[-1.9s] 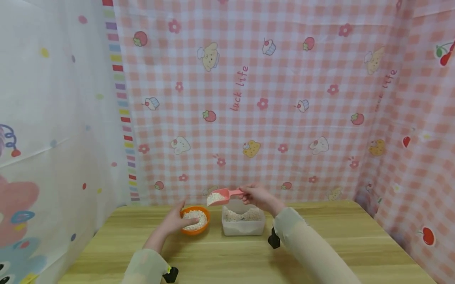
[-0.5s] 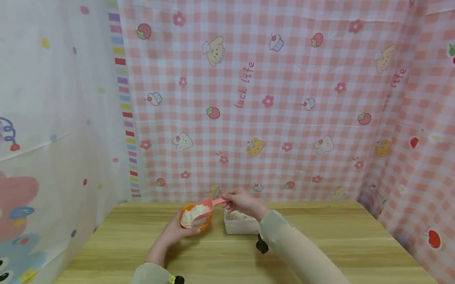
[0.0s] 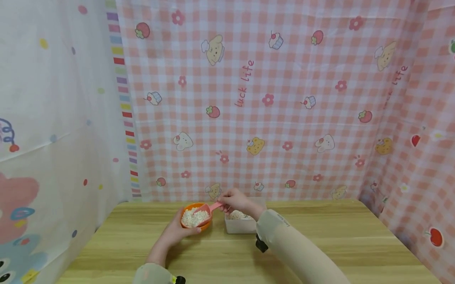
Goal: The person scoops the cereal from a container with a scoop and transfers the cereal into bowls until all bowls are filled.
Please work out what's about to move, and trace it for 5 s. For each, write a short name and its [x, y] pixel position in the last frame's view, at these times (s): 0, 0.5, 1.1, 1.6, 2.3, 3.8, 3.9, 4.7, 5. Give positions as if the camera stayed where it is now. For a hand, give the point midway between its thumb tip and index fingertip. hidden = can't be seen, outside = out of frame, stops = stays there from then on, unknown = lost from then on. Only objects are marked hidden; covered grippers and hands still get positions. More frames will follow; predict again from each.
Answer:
pink plastic scoop: [207, 209] [210, 207] [215, 201] [215, 198] [216, 197] [257, 202] [258, 202] [253, 212] [248, 213]
left hand: [192, 214] [193, 214] [193, 214] [193, 214] [193, 214] [234, 204] stops
right hand: [216, 199] [218, 194] [221, 189] [220, 187] [223, 184] [265, 187] [264, 187] [261, 202] [255, 203]

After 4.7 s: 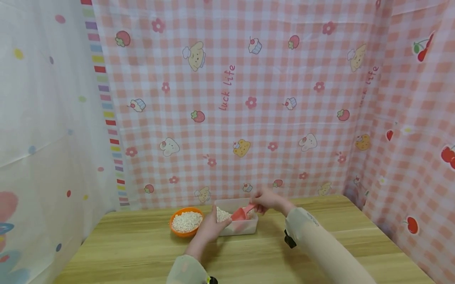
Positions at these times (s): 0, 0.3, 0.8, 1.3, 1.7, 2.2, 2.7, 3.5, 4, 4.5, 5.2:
pink plastic scoop: [242, 213] [237, 214] [232, 214] [243, 212] stops
left hand: [221, 208] [222, 208] [222, 208] [222, 208] [221, 208] [222, 208] [218, 203] [182, 200] [181, 212] [182, 217] [183, 217]
right hand: [249, 202] [244, 204] [238, 205] [252, 202] stops

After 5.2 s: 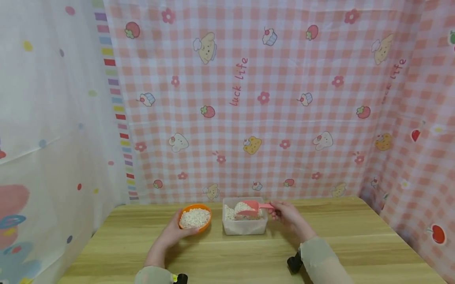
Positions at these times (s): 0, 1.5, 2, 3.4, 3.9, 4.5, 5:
pink plastic scoop: [252, 209] [203, 199] [198, 202] [214, 196] [240, 195] [252, 210] [251, 212]
right hand: [264, 200] [215, 187] [206, 187] [221, 180] [250, 181] [261, 196] [260, 199]

